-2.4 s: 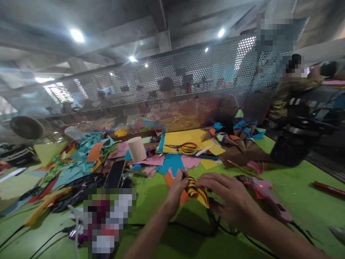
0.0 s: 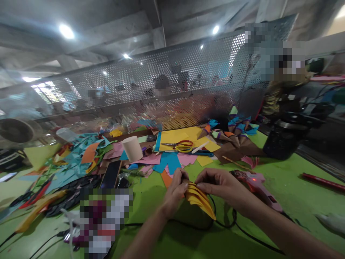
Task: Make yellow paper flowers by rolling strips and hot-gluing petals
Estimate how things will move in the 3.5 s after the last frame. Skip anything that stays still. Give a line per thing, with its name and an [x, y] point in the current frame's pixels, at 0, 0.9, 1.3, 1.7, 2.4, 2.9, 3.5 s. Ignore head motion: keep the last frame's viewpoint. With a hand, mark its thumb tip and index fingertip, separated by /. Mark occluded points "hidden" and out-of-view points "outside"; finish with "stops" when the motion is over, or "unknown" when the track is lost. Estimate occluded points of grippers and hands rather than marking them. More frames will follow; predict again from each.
yellow and brown paper flower: [199, 198] [201, 202] [199, 196] [196, 191] [194, 190] [193, 189] [195, 192]
left hand: [187, 183]/[188, 181] [192, 186]/[191, 185] [187, 181]/[188, 182] [186, 177]/[185, 179] [185, 177]/[185, 179] [185, 177]/[185, 179] [188, 175]/[188, 180]
right hand: [197, 185]/[196, 186] [201, 187]/[199, 192] [201, 185]/[199, 188] [200, 187]/[195, 188] stops

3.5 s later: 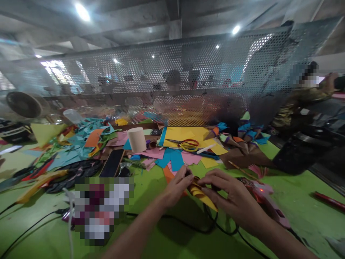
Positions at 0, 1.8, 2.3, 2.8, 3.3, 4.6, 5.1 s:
yellow and brown paper flower: [199, 193] [198, 200] [197, 202] [196, 202] [198, 203] [194, 198] [193, 199]
pink hot glue gun: [263, 192] [263, 192] [263, 192] [263, 192] [260, 190] [253, 189] [237, 199]
left hand: [193, 175]/[192, 180] [193, 173]/[198, 182] [192, 173]/[195, 183] [192, 173]/[198, 181] [192, 173]/[197, 184] [187, 169]/[190, 182] [188, 169]/[190, 181]
right hand: [204, 188]/[199, 188] [205, 195]/[194, 185] [204, 202]/[193, 191] [204, 202]/[192, 187] [243, 179]/[237, 171] [250, 205]/[240, 200] [233, 215]/[225, 202]

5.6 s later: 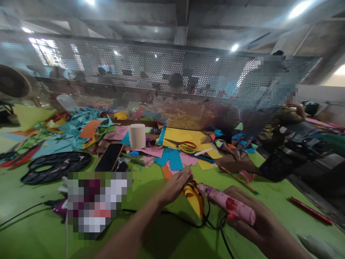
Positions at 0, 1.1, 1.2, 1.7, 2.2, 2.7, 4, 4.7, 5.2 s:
pink hot glue gun: [226, 203] [225, 213] [225, 213] [225, 213] [227, 212] [226, 212] [254, 193] [246, 190] [246, 190]
right hand: [224, 214]/[219, 207] [223, 221]/[229, 218] [224, 219]/[230, 219] [226, 219]/[232, 220] [227, 216]/[236, 222] [227, 215]/[237, 221] [249, 202]/[246, 205] [245, 193]/[257, 203] [205, 191]/[210, 191]

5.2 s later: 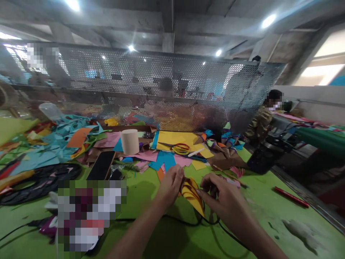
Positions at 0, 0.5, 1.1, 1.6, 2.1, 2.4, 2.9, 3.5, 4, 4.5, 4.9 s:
right hand: [199, 190]/[203, 190] [197, 185]/[203, 190] [197, 183]/[199, 189] [199, 185]/[195, 187] [199, 186]/[193, 186] [200, 183]/[195, 186] [195, 183]/[194, 189] [194, 188]/[190, 187] [192, 185]/[191, 189] [194, 188]/[189, 186] [192, 184]/[190, 189]

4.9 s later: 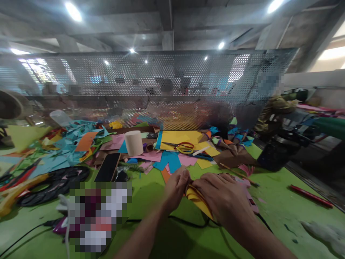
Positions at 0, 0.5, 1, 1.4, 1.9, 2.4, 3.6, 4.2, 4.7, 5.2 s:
yellow and brown paper flower: [196, 197] [197, 198] [197, 199] [197, 199] [197, 198] [197, 198] [197, 199] [198, 194] [194, 187] [194, 186]
left hand: [187, 169]/[187, 182] [189, 171]/[187, 184] [189, 172]/[187, 184] [189, 171]/[187, 184] [189, 172]/[189, 184] [189, 172]/[189, 184] [191, 173]/[195, 183] [187, 170]/[188, 180] [183, 166]/[184, 177] [181, 167]/[183, 175]
right hand: [197, 185]/[195, 190] [195, 186]/[198, 190] [197, 185]/[198, 193] [195, 186]/[196, 193] [195, 183]/[192, 184] [195, 185]/[192, 186] [198, 187]/[196, 192] [197, 180]/[189, 179] [201, 186]/[196, 187] [204, 185]/[198, 186]

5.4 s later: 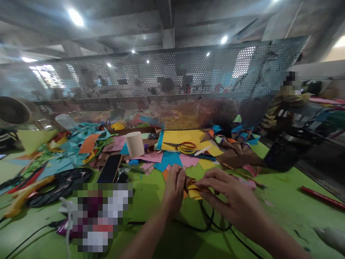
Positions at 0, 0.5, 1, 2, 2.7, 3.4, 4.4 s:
yellow and brown paper flower: [194, 189] [193, 196] [189, 194] [199, 171] [200, 174] [198, 176] [195, 177]
left hand: [182, 169]/[185, 178] [185, 168]/[187, 180] [188, 171]/[196, 191] [193, 174]/[200, 185] [191, 172]/[189, 167] [194, 177]/[193, 172] [193, 182]/[195, 173]
right hand: [203, 190]/[195, 189] [210, 182]/[200, 180] [194, 205]/[186, 184] [203, 182]/[199, 169] [199, 190]/[193, 177] [200, 194]/[188, 176] [196, 194]/[188, 175]

